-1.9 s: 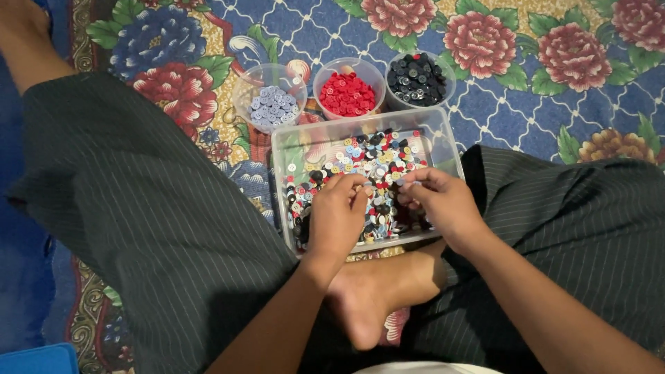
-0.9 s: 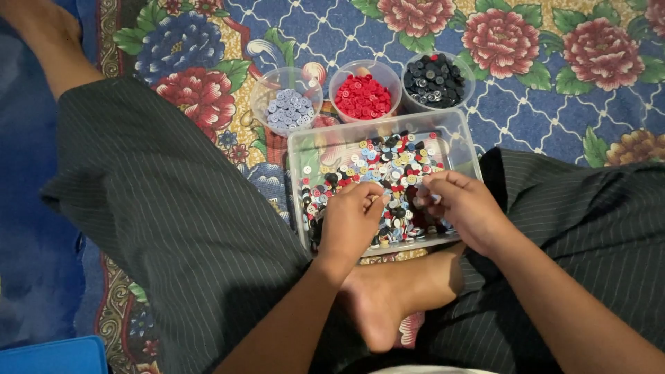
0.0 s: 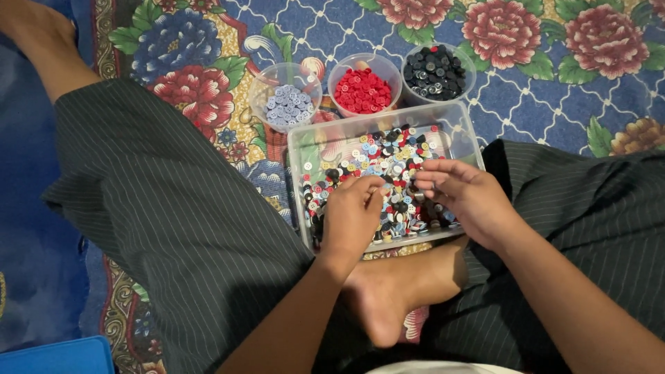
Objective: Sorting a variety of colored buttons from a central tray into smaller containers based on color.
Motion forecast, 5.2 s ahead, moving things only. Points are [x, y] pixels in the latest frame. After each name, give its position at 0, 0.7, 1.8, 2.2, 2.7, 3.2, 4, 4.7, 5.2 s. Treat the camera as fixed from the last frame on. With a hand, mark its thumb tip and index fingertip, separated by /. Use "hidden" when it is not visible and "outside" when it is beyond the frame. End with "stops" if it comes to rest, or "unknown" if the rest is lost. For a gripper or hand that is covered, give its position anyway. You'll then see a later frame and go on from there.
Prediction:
left hand: [381, 191]/[383, 185] [379, 186]/[379, 184] [380, 191]/[378, 191] [382, 193]/[378, 193] [384, 196]/[381, 194] [380, 187]/[382, 174] [382, 205]/[384, 205] [371, 198]/[379, 192] [388, 216]/[387, 213]
right hand: [437, 182]/[426, 163] [418, 182]/[426, 170] [439, 168]/[439, 166] [402, 204]/[407, 192] [413, 179]/[416, 187] [425, 169]/[422, 182] [429, 184]/[431, 178] [408, 203]/[415, 192] [432, 171]/[433, 170]

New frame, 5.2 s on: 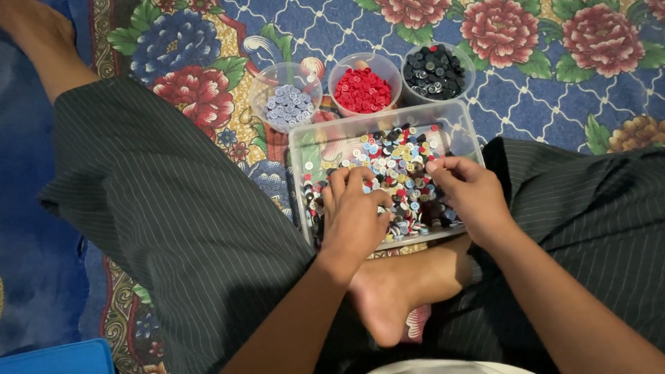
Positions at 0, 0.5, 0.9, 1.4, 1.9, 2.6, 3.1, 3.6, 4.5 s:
left hand: [387, 215]/[386, 212] [386, 206]/[382, 205] [389, 226]/[378, 227] [393, 198]/[379, 205] [390, 211]/[391, 208] [383, 200]/[379, 200] [395, 204]/[388, 202] [386, 191]/[390, 177] [389, 188]/[392, 182]
right hand: [431, 169]/[432, 169] [404, 224]/[405, 204] [424, 190]/[424, 183] [410, 223]/[412, 210] [420, 197]/[421, 184] [428, 176]/[420, 180] [412, 211]/[408, 206] [430, 182]/[429, 180] [441, 179]/[430, 176]

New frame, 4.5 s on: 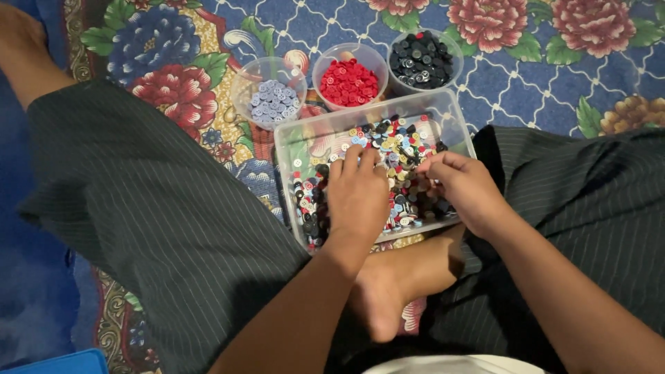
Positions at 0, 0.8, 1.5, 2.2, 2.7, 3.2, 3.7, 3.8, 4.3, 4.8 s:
handful of black buttons: hidden hidden hidden hidden [417, 188] [424, 188] [422, 186] [422, 188] [420, 159] [443, 53]
left hand: [377, 184]/[380, 178] [369, 192]/[372, 196] [347, 186]/[348, 187] [341, 185]/[340, 183] [340, 164]/[334, 157] [342, 153]/[347, 156] [342, 147]/[348, 142] [341, 147]/[344, 144] [402, 149]/[396, 142] [417, 47]/[415, 48]
right hand: [428, 173]/[418, 170] [398, 221]/[404, 206] [395, 190]/[417, 188] [379, 182]/[383, 178] [411, 176]/[420, 177] [412, 178]/[424, 172] [417, 179]/[406, 165] [417, 181]/[405, 165] [427, 146]/[409, 141] [466, 39]/[453, 20]

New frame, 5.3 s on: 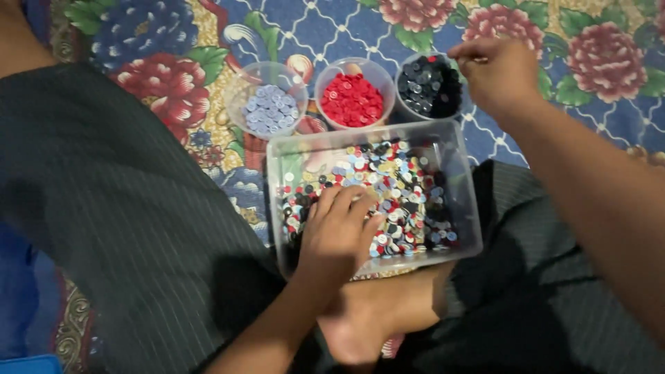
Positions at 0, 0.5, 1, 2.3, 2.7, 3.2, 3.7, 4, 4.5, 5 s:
left hand: [380, 219]/[376, 199] [373, 220]/[374, 200] [371, 217]/[374, 200] [371, 243]/[364, 224] [362, 228]/[363, 225] [362, 236]/[364, 227] [360, 232]/[360, 227] [365, 231]/[376, 216] [366, 225]/[366, 218] [389, 229]/[372, 211]
right hand: [466, 64]/[455, 57] [432, 62]/[434, 51] [431, 70]/[430, 63] [416, 180]/[417, 179] [406, 260]/[410, 236] [432, 214]/[423, 203] [413, 206]/[412, 202] [417, 208]/[422, 197] [401, 213]/[405, 210] [422, 204]/[419, 201]

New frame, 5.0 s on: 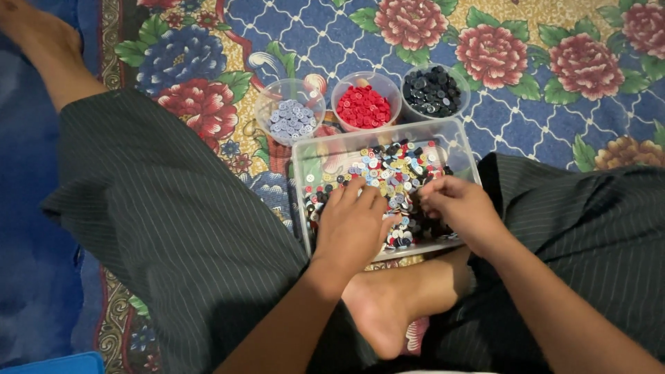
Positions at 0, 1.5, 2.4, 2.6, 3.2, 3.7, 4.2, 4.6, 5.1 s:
left hand: [398, 217]/[381, 203] [382, 209]/[375, 209] [384, 213]/[378, 213] [383, 212]/[378, 212] [384, 212]/[381, 212] [389, 212]/[385, 210] [373, 213]/[377, 202] [379, 210]/[371, 200] [370, 208]/[372, 201]
right hand: [426, 196]/[422, 194] [415, 200]/[412, 199] [404, 222]/[406, 213] [409, 217]/[408, 213] [413, 204]/[406, 204] [408, 208]/[404, 208] [418, 202]/[415, 196] [430, 194]/[424, 197] [409, 216]/[410, 209]

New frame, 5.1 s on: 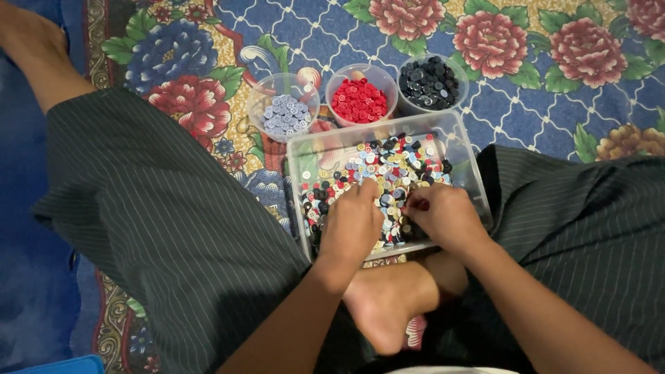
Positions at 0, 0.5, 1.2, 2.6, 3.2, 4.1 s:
left hand: [370, 206]/[372, 200] [373, 213]/[371, 211] [367, 208]/[372, 201] [379, 205]/[382, 204] [367, 206]/[357, 193] [373, 203]/[370, 198]
right hand: [410, 214]/[411, 207] [423, 193]/[430, 185] [405, 216]/[408, 211] [423, 189]/[428, 186] [391, 213]/[404, 212] [431, 185]/[433, 197]

